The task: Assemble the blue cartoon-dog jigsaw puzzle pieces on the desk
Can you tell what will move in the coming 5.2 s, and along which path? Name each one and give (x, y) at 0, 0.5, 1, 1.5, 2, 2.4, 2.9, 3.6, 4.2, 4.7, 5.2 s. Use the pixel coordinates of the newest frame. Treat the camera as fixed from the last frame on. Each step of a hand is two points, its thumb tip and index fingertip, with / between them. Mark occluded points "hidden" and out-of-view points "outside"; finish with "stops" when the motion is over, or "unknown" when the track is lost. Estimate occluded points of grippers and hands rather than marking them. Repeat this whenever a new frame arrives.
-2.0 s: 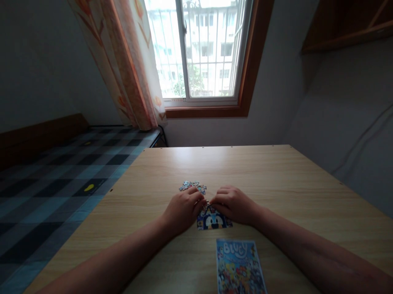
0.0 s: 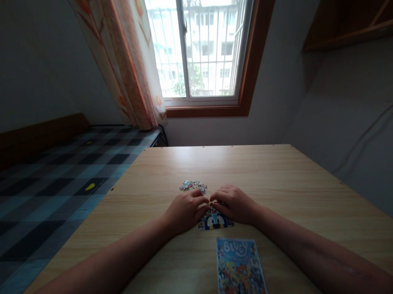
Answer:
left hand: (209, 206)/(209, 206) (208, 207)/(208, 210) (207, 206)/(208, 209) (206, 205)/(207, 208) (207, 206)/(208, 208) (207, 205)/(208, 208) (208, 207)/(208, 209) (206, 203)/(206, 206) (203, 197)/(202, 201) (198, 193)/(198, 194) (212, 206)/(210, 198)
right hand: (213, 205)/(211, 204) (214, 204)/(213, 206) (215, 203)/(213, 205) (215, 203)/(212, 204) (215, 202)/(212, 204) (216, 202)/(212, 205) (214, 204)/(212, 205) (215, 203)/(215, 205) (215, 196)/(212, 196) (215, 196)/(213, 197) (212, 201)/(219, 202)

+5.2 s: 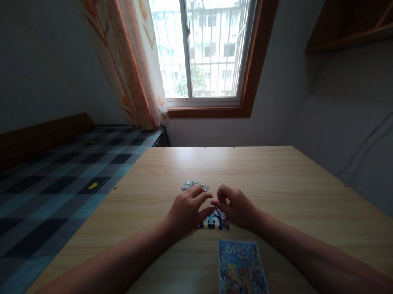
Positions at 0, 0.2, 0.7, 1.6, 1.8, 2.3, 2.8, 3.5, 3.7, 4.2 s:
small jigsaw piece: (206, 197) (207, 198) (211, 200) (208, 201) (207, 205) hidden hidden hidden hidden hidden
left hand: (214, 207)/(212, 199) (215, 206)/(212, 204) (213, 203)/(211, 202) (205, 204)/(205, 206) (205, 207)/(205, 207) (208, 210)/(207, 211) (210, 210)/(207, 211) stops
right hand: (214, 202)/(221, 203) (213, 204)/(220, 206) (213, 202)/(213, 203) (216, 199)/(215, 201) (215, 199)/(214, 202) (215, 200)/(213, 203) stops

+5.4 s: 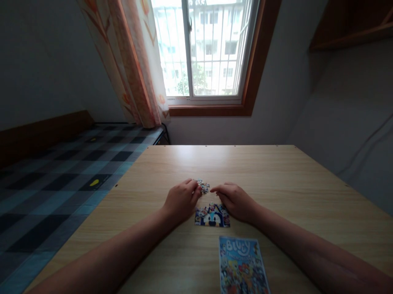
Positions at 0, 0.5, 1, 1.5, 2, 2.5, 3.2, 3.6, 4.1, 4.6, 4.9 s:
small jigsaw piece: (217, 194) (215, 193) (213, 198) (211, 196) (213, 198) (212, 202) hidden hidden hidden hidden hidden
left hand: (199, 188)/(196, 193) (203, 192)/(201, 192) (213, 202)/(211, 198) (210, 198)/(209, 199) (196, 184)/(196, 187) (195, 184)/(194, 186) (208, 201)/(203, 204) (210, 205)/(204, 206) stops
right hand: (219, 193)/(211, 194) (217, 192)/(216, 193) (216, 199)/(217, 199) (215, 198)/(213, 197) (216, 198)/(212, 200) (216, 200)/(211, 204) (215, 201)/(212, 205) (214, 203)/(212, 206) stops

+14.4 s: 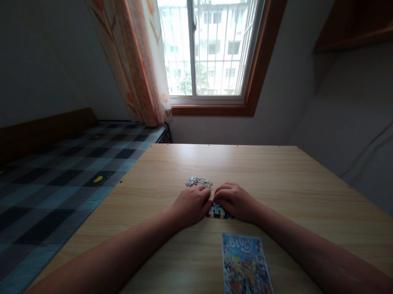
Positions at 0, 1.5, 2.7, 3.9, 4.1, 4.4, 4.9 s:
left hand: (212, 200)/(207, 202) (212, 200)/(207, 202) (206, 196)/(205, 200) (214, 210)/(210, 207) stops
right hand: (217, 201)/(215, 205) (218, 201)/(214, 204) (222, 207)/(216, 199) (223, 215)/(221, 201) (224, 215)/(222, 202) (224, 216)/(224, 200) (228, 203)/(226, 199)

